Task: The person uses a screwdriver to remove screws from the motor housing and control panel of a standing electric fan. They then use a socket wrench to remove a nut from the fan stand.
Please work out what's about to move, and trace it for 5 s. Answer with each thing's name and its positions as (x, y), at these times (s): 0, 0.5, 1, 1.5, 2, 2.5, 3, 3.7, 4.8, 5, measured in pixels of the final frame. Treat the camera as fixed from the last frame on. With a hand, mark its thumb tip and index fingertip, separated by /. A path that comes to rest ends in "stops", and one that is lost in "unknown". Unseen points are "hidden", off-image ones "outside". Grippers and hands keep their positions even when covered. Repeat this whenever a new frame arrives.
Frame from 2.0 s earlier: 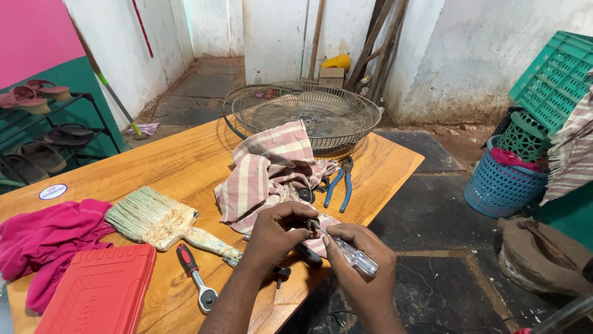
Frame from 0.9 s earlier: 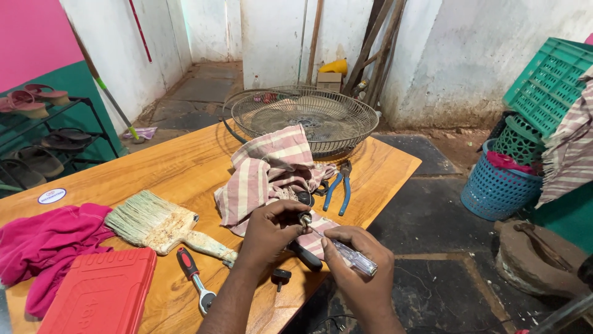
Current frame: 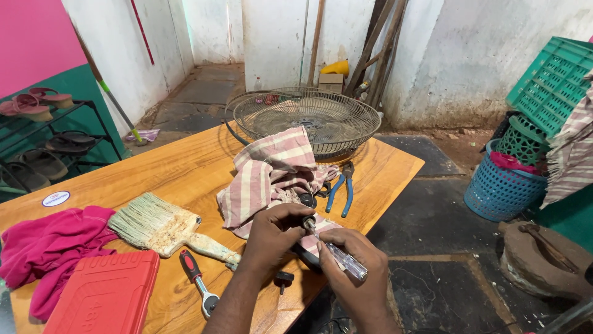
clear-handled tester screwdriver: (342, 257) (340, 256) (340, 258) (362, 262) (379, 254) (362, 256) (358, 257) (351, 254) (350, 249) (361, 237)
right hand: (323, 247)/(324, 236) (321, 246)/(322, 234) (323, 248)/(324, 236) (343, 249)/(344, 236) (354, 242)/(353, 240) (338, 244)/(339, 240) (335, 244)/(337, 239) (331, 240)/(335, 235) (330, 235)/(331, 235) (340, 225)/(337, 232)

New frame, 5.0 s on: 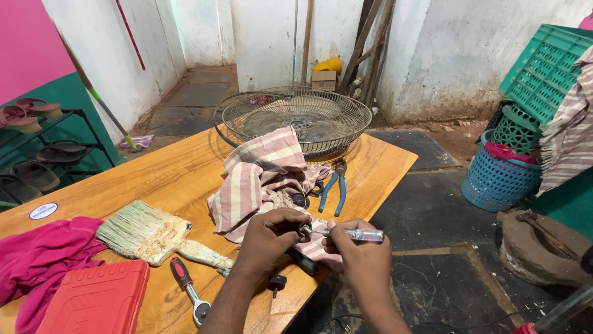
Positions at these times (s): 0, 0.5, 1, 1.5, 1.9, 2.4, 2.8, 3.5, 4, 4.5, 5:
clear-handled tester screwdriver: (354, 235) (366, 237) (389, 244) (346, 251) (349, 243) (437, 251) (372, 264) (366, 250) (365, 267) (404, 283) (446, 299)
black knob with metal bolt: (305, 230) (306, 228) (312, 235) (314, 241) (316, 238) (316, 236) (319, 242) (321, 249) (333, 251) (367, 262) (403, 272)
left hand: (298, 236)/(306, 219) (303, 238)/(309, 219) (311, 246)/(315, 226) (310, 248)/(317, 233) (311, 246)/(319, 229) (310, 245)/(320, 225) (314, 252)/(323, 234) (312, 256)/(322, 240) (316, 256)/(324, 241) (300, 232)/(309, 218) (304, 236)/(312, 224)
right hand: (332, 224)/(329, 231) (349, 225)/(345, 231) (380, 231)/(374, 236) (322, 247)/(322, 240) (330, 241)/(325, 247) (411, 244)/(426, 240) (345, 261)/(350, 245) (338, 245)/(335, 245) (333, 266)/(338, 244) (385, 269)/(382, 252) (409, 278)/(404, 266)

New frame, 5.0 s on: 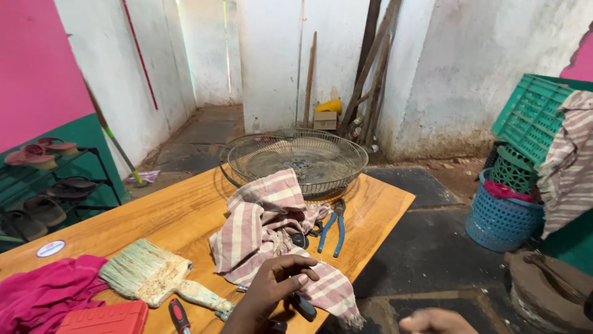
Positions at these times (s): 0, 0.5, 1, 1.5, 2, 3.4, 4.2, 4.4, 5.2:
black knob with metal bolt: (401, 313) (438, 325) outside outside outside outside outside outside outside
left hand: (306, 275)/(314, 263) outside/(396, 300) outside outside outside/(588, 262) outside outside stops
right hand: (412, 320)/(407, 307) (443, 333)/(454, 315) outside outside outside outside outside outside outside

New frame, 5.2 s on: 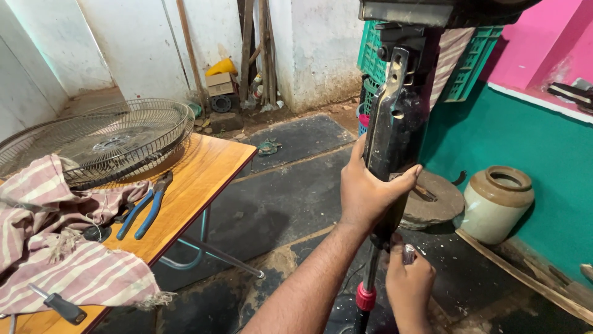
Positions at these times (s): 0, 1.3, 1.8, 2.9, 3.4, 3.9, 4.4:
clear-handled tester screwdriver: (408, 254) (408, 265) (417, 261) (399, 272) (403, 256) (410, 257) (412, 266)
right hand: (394, 240)/(392, 256) (391, 245)/(400, 251) (395, 241)/(402, 249) (391, 258)/(402, 245) (393, 252)/(402, 259) (392, 242)/(399, 255) (395, 257)/(403, 246)

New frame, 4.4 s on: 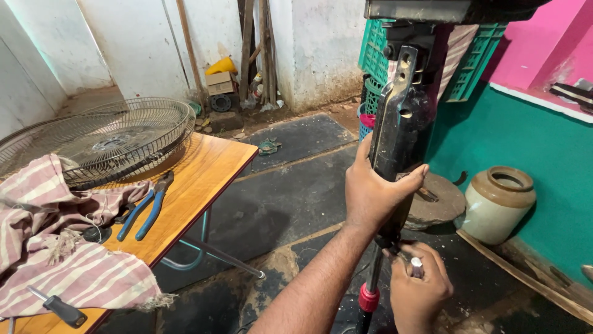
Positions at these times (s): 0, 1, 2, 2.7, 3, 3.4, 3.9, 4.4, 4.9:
clear-handled tester screwdriver: (416, 267) (411, 267) (426, 256) (409, 281) (412, 273) (425, 258) (418, 265) (410, 254) (419, 262)
right hand: (399, 258)/(407, 248) (398, 254)/(406, 245) (402, 240)/(402, 255) (396, 256)/(409, 248) (397, 250)/(408, 250) (405, 241)/(399, 260) (399, 248)/(404, 250) (398, 244)/(398, 255) (392, 245)/(406, 246)

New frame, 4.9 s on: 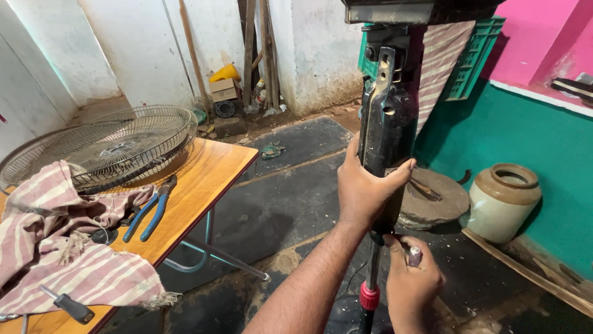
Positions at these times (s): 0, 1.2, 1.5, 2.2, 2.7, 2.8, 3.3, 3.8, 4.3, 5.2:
clear-handled tester screwdriver: (414, 256) (412, 257) (402, 264) (417, 252) (409, 256) (403, 259) (404, 254) (406, 245) (418, 250) (411, 251)
right hand: (388, 240)/(402, 241) (394, 247)/(401, 240) (396, 253)/(403, 239) (393, 244)/(398, 255) (392, 247)/(402, 240) (391, 251)/(403, 241) (399, 252)/(404, 241) (395, 240)/(400, 242) (388, 234)/(402, 246) (392, 247)/(405, 235)

